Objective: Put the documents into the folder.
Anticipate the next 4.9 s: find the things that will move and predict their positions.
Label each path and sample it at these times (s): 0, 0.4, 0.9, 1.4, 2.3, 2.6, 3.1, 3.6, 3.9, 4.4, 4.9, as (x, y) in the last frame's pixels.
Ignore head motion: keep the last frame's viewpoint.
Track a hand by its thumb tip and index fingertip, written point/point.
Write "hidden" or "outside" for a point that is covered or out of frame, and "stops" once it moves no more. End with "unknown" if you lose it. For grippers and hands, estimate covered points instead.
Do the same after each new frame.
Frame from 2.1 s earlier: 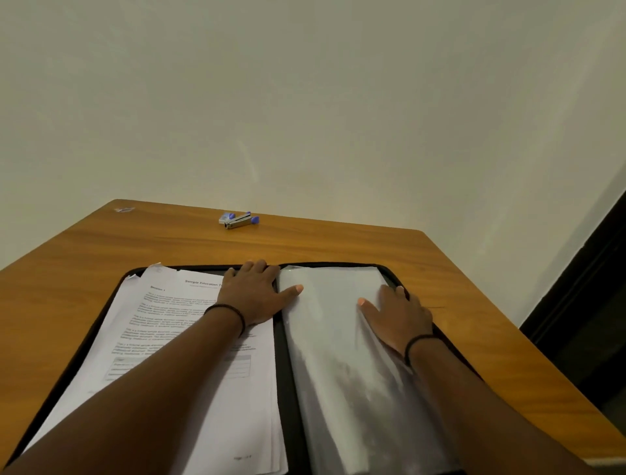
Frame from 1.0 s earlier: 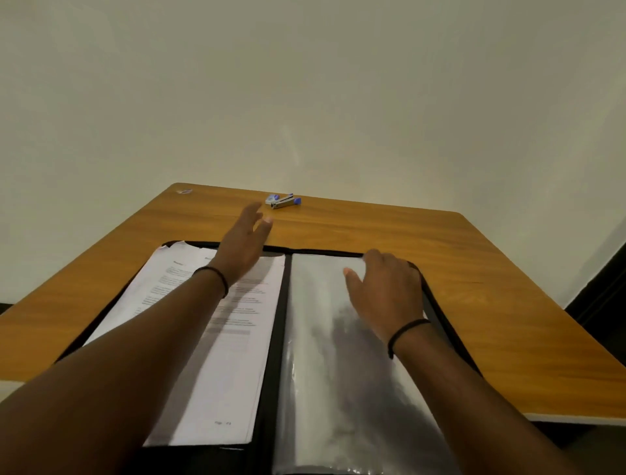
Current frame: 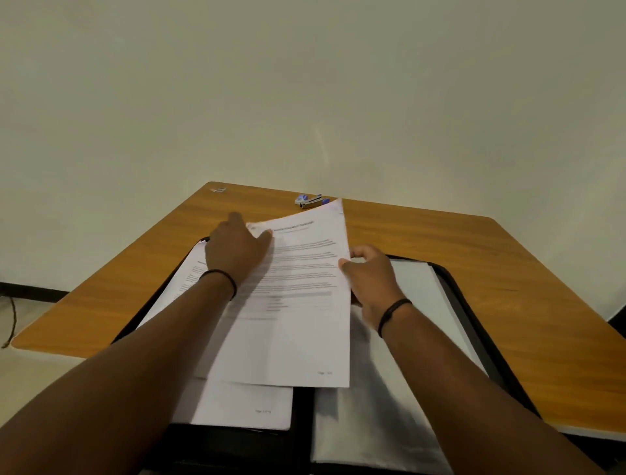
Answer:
stapled education transcript: (282, 297) (347, 243) (419, 193) (419, 186) (441, 181) (418, 181) (388, 209) (390, 209) (393, 209) (387, 212) (375, 233)
clear plastic sleeve: (386, 353) (386, 353) (386, 353) (389, 319) (393, 326) (392, 330) (385, 338) (385, 339) (385, 343) stops
left hand: (268, 230)/(239, 220) (308, 231)/(308, 239) (327, 210)/(328, 218) (378, 257)/(378, 254) (391, 255)/(390, 247) (395, 267)/(406, 237) (374, 256)/(369, 240) (340, 253)/(348, 243) (339, 252)/(353, 241) (336, 230)/(328, 236) (345, 237)/(328, 227)
right hand: (341, 261)/(340, 257) (391, 252)/(382, 246) (425, 223)/(424, 214) (415, 218)/(416, 209) (428, 213)/(433, 204) (416, 214)/(416, 205) (407, 234)/(400, 223) (409, 236)/(402, 224) (412, 234)/(406, 221) (409, 236)/(402, 225) (406, 244)/(395, 233)

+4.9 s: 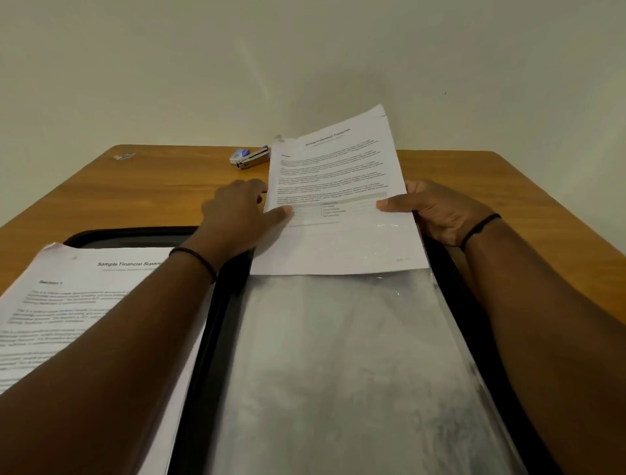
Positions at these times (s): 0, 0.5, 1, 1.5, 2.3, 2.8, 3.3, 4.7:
stapled education transcript: (335, 196) (341, 219) (338, 229) (338, 230) (340, 244) (341, 246) (339, 257) (340, 275)
left hand: (290, 206)/(268, 193) (331, 239)/(323, 213) (338, 244)/(328, 242) (333, 239)/(327, 236) (340, 231)/(330, 235) (336, 225)/(336, 215) (342, 226)/(339, 215) (279, 213)/(272, 188)
right hand: (380, 207)/(365, 191) (374, 191)/(375, 202) (389, 191)/(381, 217) (394, 210)/(385, 207) (394, 207)/(391, 200) (392, 203)/(387, 212) (388, 187)/(377, 207) (390, 207)/(403, 169)

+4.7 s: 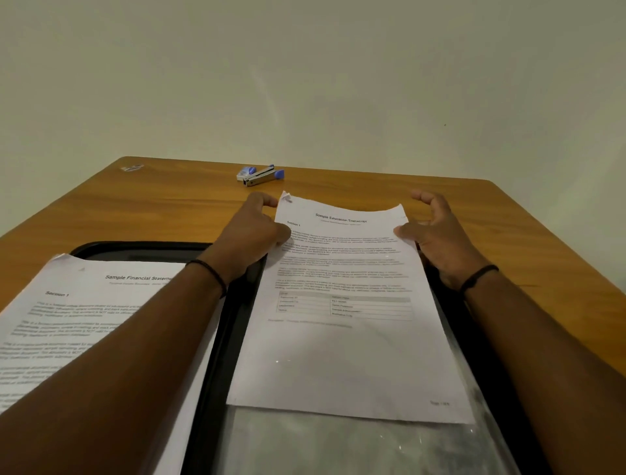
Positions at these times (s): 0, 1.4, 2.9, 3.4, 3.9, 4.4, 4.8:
stapled education transcript: (346, 296) (348, 296) (351, 384) (357, 409) stops
clear plastic sleeve: (352, 367) (352, 367) (349, 372) (348, 377) (344, 383) (351, 384) (356, 395)
left hand: (286, 232)/(281, 207) (344, 248)/(322, 256) (340, 247)/(319, 253) (346, 240)/(331, 250) (355, 261)/(342, 260) (358, 254)/(334, 246) (369, 305)/(346, 251)
right hand: (394, 230)/(407, 195) (395, 223)/(385, 221) (399, 245)/(387, 257) (406, 236)/(396, 247) (392, 232)/(387, 237) (377, 228)/(394, 237) (408, 284)/(415, 289)

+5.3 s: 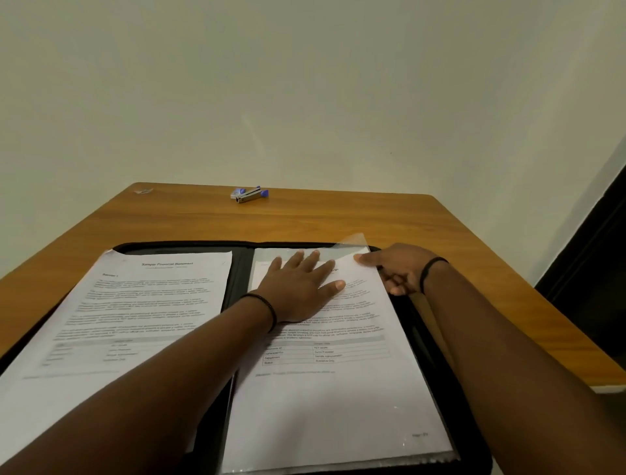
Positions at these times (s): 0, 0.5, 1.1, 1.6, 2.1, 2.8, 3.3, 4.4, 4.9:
stapled education transcript: (325, 341) (325, 341) (333, 335) (313, 322) (198, 313) (169, 363) (159, 359) (154, 312) (154, 312)
stapled financial statement: (122, 338) (122, 338) (122, 338) (157, 327) (145, 338) (34, 263) outside (251, 127) (309, 178)
clear plastic sleeve: (325, 341) (331, 334) (336, 331) (322, 317) (213, 308) (179, 356) (168, 349) (152, 309) (152, 309)
left hand: (339, 283)/(332, 258) (293, 277)/(265, 252) (299, 285)/(291, 256) (186, 258)/(156, 251) (113, 282)/(72, 289) outside outside (189, 149)/(197, 145) (270, 205)/(274, 197)
right hand: (355, 260)/(364, 275) (362, 283)/(369, 289) (356, 286)/(359, 299) (335, 275)/(318, 274) (166, 229)/(168, 233) (111, 301)/(140, 268) (62, 259)/(122, 218) (282, 177)/(288, 158) (328, 220)/(325, 204)

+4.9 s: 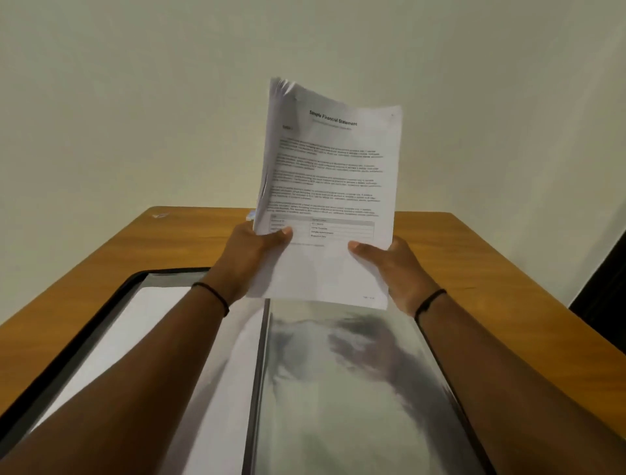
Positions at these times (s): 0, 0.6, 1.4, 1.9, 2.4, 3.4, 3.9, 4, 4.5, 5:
stapled financial statement: (328, 201) (358, 191) (386, 172) (383, 174) (373, 180) (367, 183) (350, 207) (347, 218) (345, 224) (344, 225)
clear plastic sleeve: (357, 387) (347, 345) (345, 350) (344, 351) (346, 353) (345, 354) (345, 361) stops
left hand: (291, 232)/(294, 222) (322, 258)/(315, 261) (338, 270)/(334, 270) (337, 266)/(341, 269) (356, 267)/(357, 265) (362, 278)/(360, 228) (312, 280)/(321, 259) (306, 278)/(316, 258) (286, 270)/(301, 256) (294, 247)/(286, 252)
right hand: (351, 246)/(347, 229) (359, 233)/(358, 221) (373, 218)/(379, 206) (372, 220)/(376, 208) (369, 221)/(371, 211) (369, 222)/(368, 213) (368, 237)/(363, 223) (368, 240)/(363, 224) (367, 245)/(359, 230) (369, 245)/(360, 230)

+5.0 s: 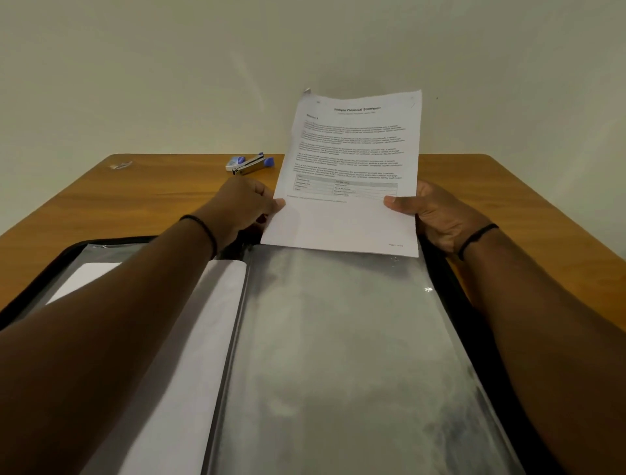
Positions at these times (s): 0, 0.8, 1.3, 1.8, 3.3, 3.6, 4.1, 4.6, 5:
stapled financial statement: (350, 174) (332, 200) (333, 216) (333, 217) (335, 258) (333, 283) (330, 289) (341, 340) (337, 345)
left hand: (282, 205)/(273, 213) (281, 201)/(268, 206) (378, 251)/(342, 251) (407, 235)/(393, 237) (334, 239)/(328, 236) (330, 246)/(329, 239) (327, 243)/(325, 238) (330, 236)/(325, 234) (319, 229)/(321, 236)
right hand: (384, 202)/(373, 181) (378, 207)/(364, 195) (373, 209)/(373, 194) (383, 215)/(367, 204) (383, 203)/(379, 191) (385, 214)/(377, 214) (389, 209)/(371, 200) (385, 204)/(375, 200) (388, 204)/(378, 199)

